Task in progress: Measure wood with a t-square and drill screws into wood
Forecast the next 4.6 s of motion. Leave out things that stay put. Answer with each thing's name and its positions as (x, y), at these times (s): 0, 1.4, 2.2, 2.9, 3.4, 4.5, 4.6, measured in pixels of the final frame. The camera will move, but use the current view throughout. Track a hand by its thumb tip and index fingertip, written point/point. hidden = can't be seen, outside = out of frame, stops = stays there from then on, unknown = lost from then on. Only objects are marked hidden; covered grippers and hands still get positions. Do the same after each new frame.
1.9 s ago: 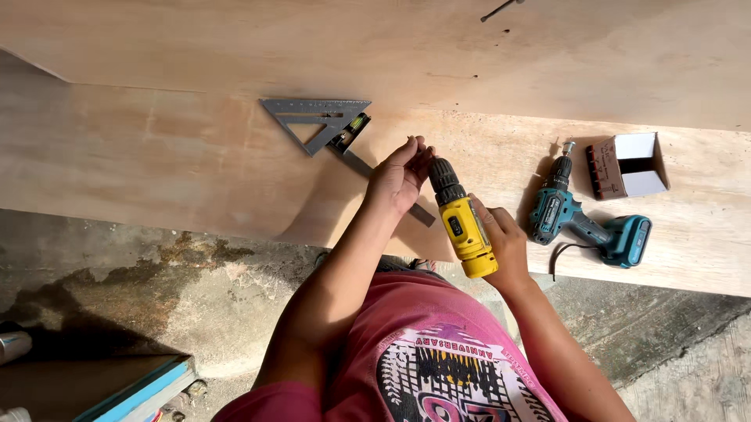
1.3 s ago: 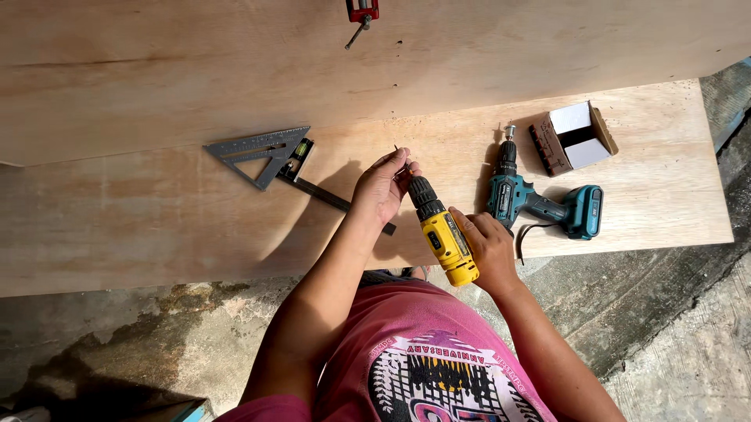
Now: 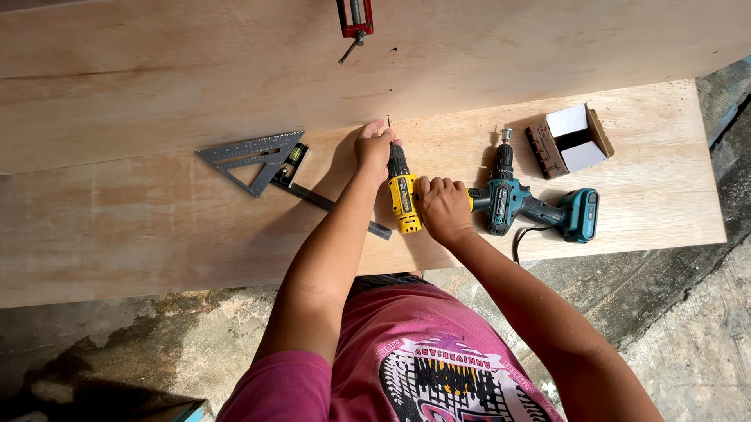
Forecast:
yellow cordless drill: (406, 200) (401, 194) (399, 189) (398, 181) (396, 176) (376, 218) (350, 231)
left hand: (390, 130)/(381, 121) (407, 236)/(382, 181) (405, 227)/(380, 173) (405, 221)/(380, 169) (406, 216)/(379, 166) (393, 231)/(360, 205) (363, 231)/(336, 220)
right hand: (426, 199)/(426, 189) (416, 193)/(422, 188) (415, 192)/(421, 184) (416, 184)/(419, 178) (417, 180)/(418, 175) (395, 219)/(395, 201) (375, 231)/(370, 210)

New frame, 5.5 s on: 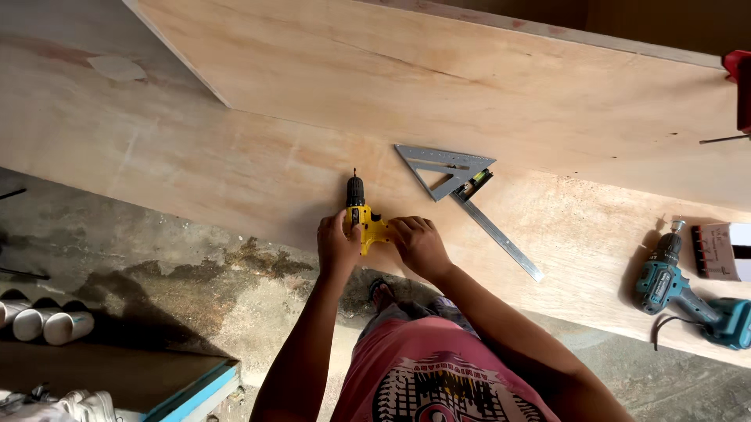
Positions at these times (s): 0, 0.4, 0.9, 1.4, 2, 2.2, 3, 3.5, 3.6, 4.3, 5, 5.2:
yellow cordless drill: (363, 226) (393, 213) stops
teal cordless drill: (681, 293) (681, 293) (681, 293) (681, 293) (681, 293) (681, 293) (681, 293) (666, 297) (665, 298) (663, 292) (688, 284) (673, 288)
left hand: (358, 226)/(343, 212) (470, 233)/(466, 223) (711, 33)/(714, 20) (691, 32)/(643, 54) (695, 32)/(649, 53) (700, 29)/(652, 50) (711, 53)/(696, 52) (689, 90)/(687, 51) (694, 91)/(687, 52) (608, 192)/(650, 144) (570, 200)/(586, 168) (541, 221)/(527, 208)
right hand: (394, 240)/(390, 224) (568, 215)/(577, 202) outside outside (666, 174)/(665, 178) outside (661, 273)/(664, 243) (669, 307)/(675, 276) (667, 307)/(673, 278) (634, 283)/(655, 277) (654, 272)/(670, 270) (645, 279)/(657, 277)

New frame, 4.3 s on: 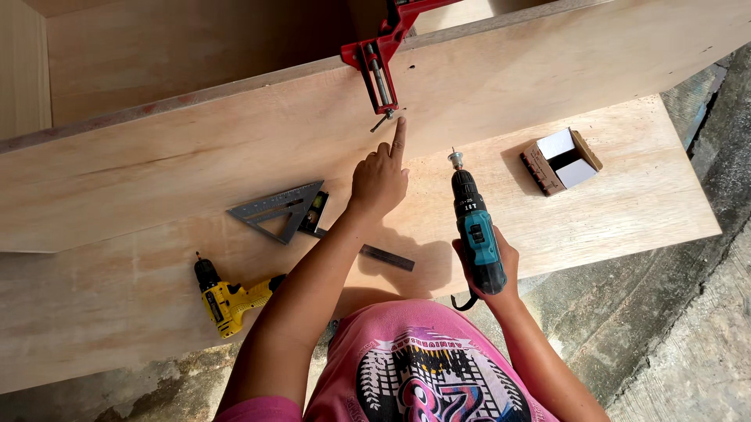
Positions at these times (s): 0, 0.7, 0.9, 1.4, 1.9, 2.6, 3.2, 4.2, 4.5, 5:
teal cordless drill: (479, 241) (482, 231) (479, 237) (460, 241) (444, 261) (448, 262) (478, 243) (437, 230) (435, 225) (432, 220)
left hand: (401, 174)/(400, 122) (396, 186)/(394, 153) (392, 212)/(381, 204) (400, 204)/(410, 204) (440, 200)/(438, 196) (412, 164)/(420, 167) (364, 203)/(359, 206) (433, 184)/(412, 176) (436, 182)/(400, 163) (435, 181)/(394, 154)
right hand: (457, 244)/(470, 231) (456, 231)/(467, 223) (458, 238)/(467, 231) (442, 243)/(451, 232) (434, 260)/(442, 242) (430, 260)/(437, 256) (456, 240)/(462, 238) (435, 223)/(436, 206) (434, 219)/(434, 198) (428, 216)/(430, 191)

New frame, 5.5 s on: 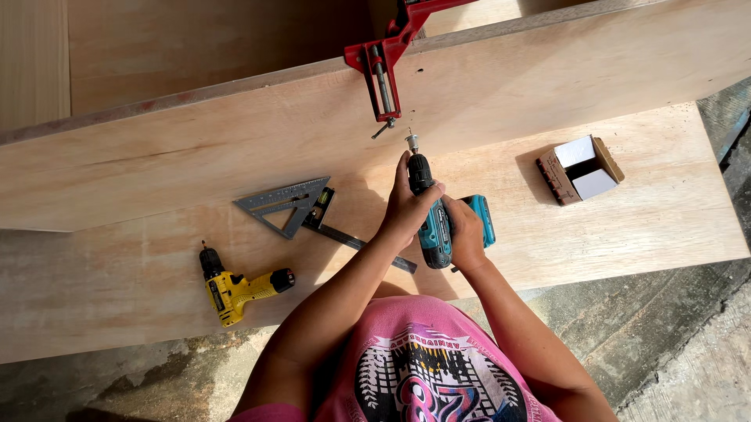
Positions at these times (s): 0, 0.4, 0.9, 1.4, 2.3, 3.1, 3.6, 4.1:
left hand: (443, 184)/(406, 153) (443, 184)/(407, 152) (395, 183)/(408, 182) (413, 186)/(421, 184) (426, 185)/(429, 183) (427, 180)/(432, 184) (424, 182)/(430, 186) (438, 180)/(436, 189)
right hand: (430, 220)/(437, 194) (428, 222)/(437, 194) (435, 222)/(438, 201) (437, 221)/(441, 207) (433, 223)/(436, 204) (433, 224)/(437, 213) stops

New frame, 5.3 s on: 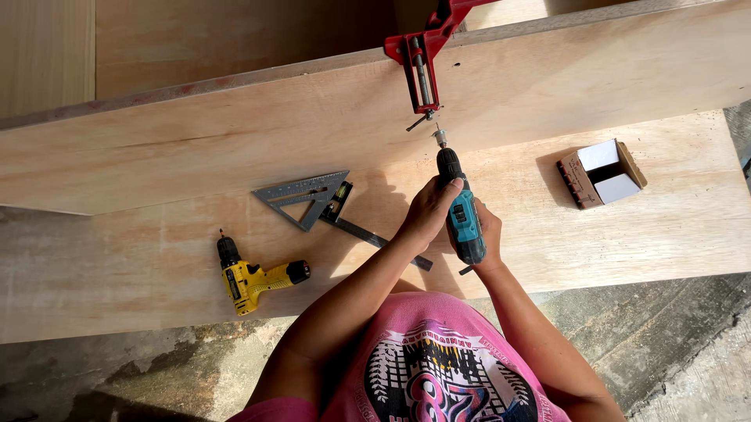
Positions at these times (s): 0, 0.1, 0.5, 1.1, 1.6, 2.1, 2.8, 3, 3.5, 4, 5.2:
teal cordless drill: (464, 218) (457, 220) (454, 226) (454, 221) (453, 216) (451, 210) (448, 210) (448, 210) (449, 209) (451, 208) (483, 244)
left hand: (458, 178)/(458, 183) (456, 180)/(457, 185) (467, 185)/(459, 193) (469, 178)/(459, 189) (463, 170)/(452, 181) (485, 64)/(489, 3) (476, 66)/outside (477, 66)/outside (476, 67)/outside (480, 65)/outside (498, 263)/(506, 253)
right hand: (452, 220)/(457, 214) (451, 222)/(455, 208) (448, 217)/(455, 201) (448, 214)/(457, 208) (448, 208)/(456, 201) (457, 209)/(453, 190) (457, 202)/(453, 200) (457, 203)/(454, 202) (459, 201)/(454, 200) (462, 199)/(461, 203) (599, 183)/(593, 179)

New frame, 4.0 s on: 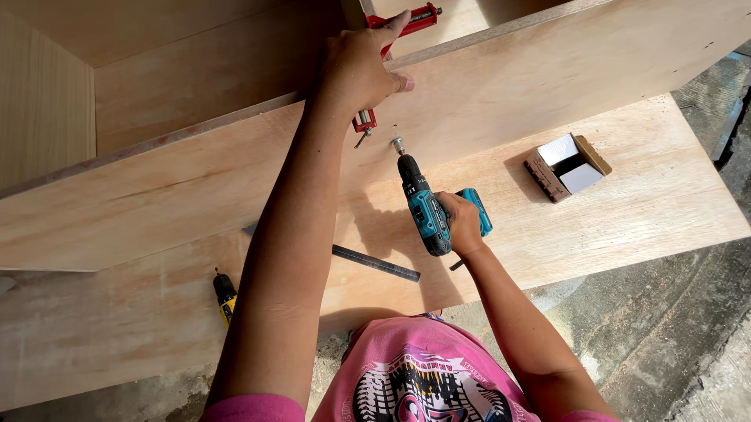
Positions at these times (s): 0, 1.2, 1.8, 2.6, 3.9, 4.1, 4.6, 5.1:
yellow cordless drill: (229, 307) (229, 307) (229, 307) (229, 307) (477, 277) (481, 270) (438, 229) (436, 221)
teal cordless drill: (431, 218) (468, 248) (467, 252) (498, 247) stops
black screw: hidden hidden hidden (323, 290) (443, 206) (442, 204) (409, 150) (406, 141)
left hand: (415, 83)/(404, 8) (478, 262)/(486, 252) (481, 249)/(486, 242) (320, 281)/(326, 282) (435, 194)/(448, 200) (440, 191)/(450, 198) (412, 157)/(418, 151) (409, 147)/(417, 141)
right hand: (433, 206)/(433, 210) (566, 175)/(561, 172) (572, 177)/(567, 176) (332, 282)/(324, 278) (481, 285)/(487, 254) (484, 281)/(489, 249) (451, 233)/(452, 217) (449, 226)/(450, 209)

